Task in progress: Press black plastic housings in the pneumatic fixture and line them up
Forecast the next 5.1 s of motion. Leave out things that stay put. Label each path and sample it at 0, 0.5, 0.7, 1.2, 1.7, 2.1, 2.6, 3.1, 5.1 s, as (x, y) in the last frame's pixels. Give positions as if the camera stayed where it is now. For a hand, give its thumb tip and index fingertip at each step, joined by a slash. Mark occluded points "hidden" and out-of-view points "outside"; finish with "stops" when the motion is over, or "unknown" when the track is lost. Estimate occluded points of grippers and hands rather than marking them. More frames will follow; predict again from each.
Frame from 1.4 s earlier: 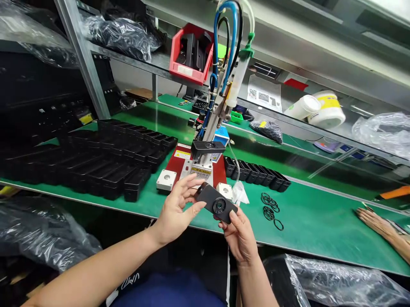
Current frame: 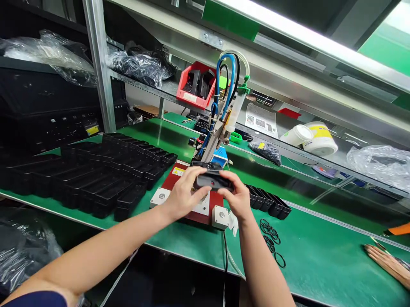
black plastic housing shell: (213, 181) (211, 164) (210, 164) (209, 164) (208, 165) (210, 161) (212, 228) (235, 241) hidden
black plastic housing with round opening: (206, 166) (206, 166) (209, 169) (207, 170) (206, 171) (209, 167) (207, 231) (231, 243) hidden
left hand: (208, 188)/(207, 172) (200, 159)/(203, 158) (199, 157)/(204, 156) (197, 154)/(205, 153) (198, 155)/(205, 156) (197, 148)/(206, 151) (215, 245)/(225, 209) (248, 236)/(240, 231) unknown
right hand: (218, 190)/(220, 176) (216, 164)/(213, 156) (223, 158)/(214, 157) (223, 163)/(216, 160) (222, 164)/(215, 162) (226, 159)/(218, 156) (230, 214)/(217, 208) (225, 262)/(246, 244) (237, 243)/(234, 237)

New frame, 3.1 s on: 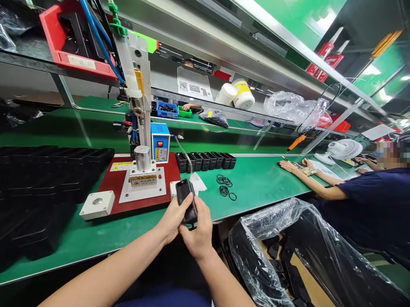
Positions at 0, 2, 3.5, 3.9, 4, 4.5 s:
right hand: (182, 221)/(194, 199) (195, 201)/(192, 198) (175, 211)/(175, 210) (170, 211)/(173, 207) (164, 212)/(167, 205) (69, 275)/(84, 230)

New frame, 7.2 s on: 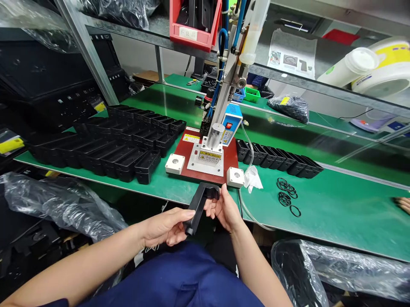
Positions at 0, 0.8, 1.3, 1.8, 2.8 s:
black plastic housing with round opening: (201, 206) (202, 187) (224, 126) (222, 129) (217, 132)
left hand: (196, 211)/(194, 227) (194, 188)/(187, 190) (210, 118)/(211, 111) (209, 118)/(211, 114) (187, 190)/(189, 187)
right hand: (222, 184)/(206, 194) (224, 178)/(212, 175) unknown

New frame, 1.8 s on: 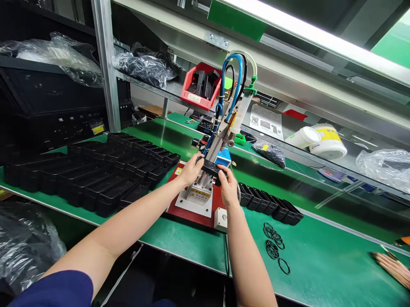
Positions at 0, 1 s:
left hand: (202, 160)/(204, 156) (171, 232)/(173, 229)
right hand: (220, 173)/(218, 167) (267, 233)/(265, 233)

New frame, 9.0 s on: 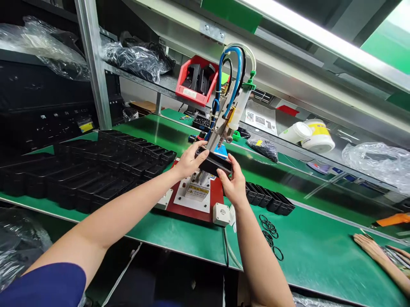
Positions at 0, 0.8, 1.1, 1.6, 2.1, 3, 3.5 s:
black plastic housing with round opening: (211, 168) (210, 169) (209, 168) (212, 167) (212, 165) (221, 213) (229, 215)
black plastic housing shell: (214, 160) (210, 163) (210, 163) (212, 161) (213, 159) (221, 209) (230, 212)
left hand: (207, 152)/(207, 145) (200, 153)/(207, 154) (200, 152)/(206, 153) (198, 148)/(203, 151) (198, 148)/(204, 148) (221, 225)/(223, 204) (236, 231)/(225, 213)
right hand: (218, 171)/(225, 156) (224, 162)/(219, 159) (224, 163)/(219, 160) (231, 159)/(220, 157) (234, 157)/(223, 155) (232, 191)/(223, 192) (250, 201)/(237, 195)

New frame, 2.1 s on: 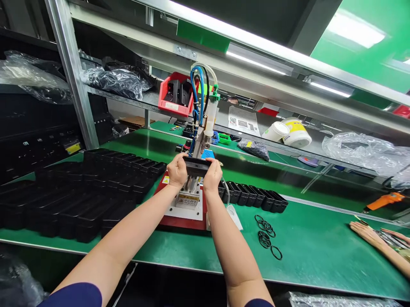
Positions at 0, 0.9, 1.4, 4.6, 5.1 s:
black plastic housing with round opening: (197, 171) (208, 217) (217, 218) hidden hidden
black plastic housing shell: (197, 165) (207, 213) (218, 215) hidden hidden
left hand: (181, 156)/(189, 155) (209, 229)/(210, 207) (224, 233)/(214, 216) unknown
right hand: (217, 161)/(206, 160) (215, 194)/(208, 196) (234, 201)/(223, 197) (197, 285)/(195, 276) (195, 283)/(189, 276)

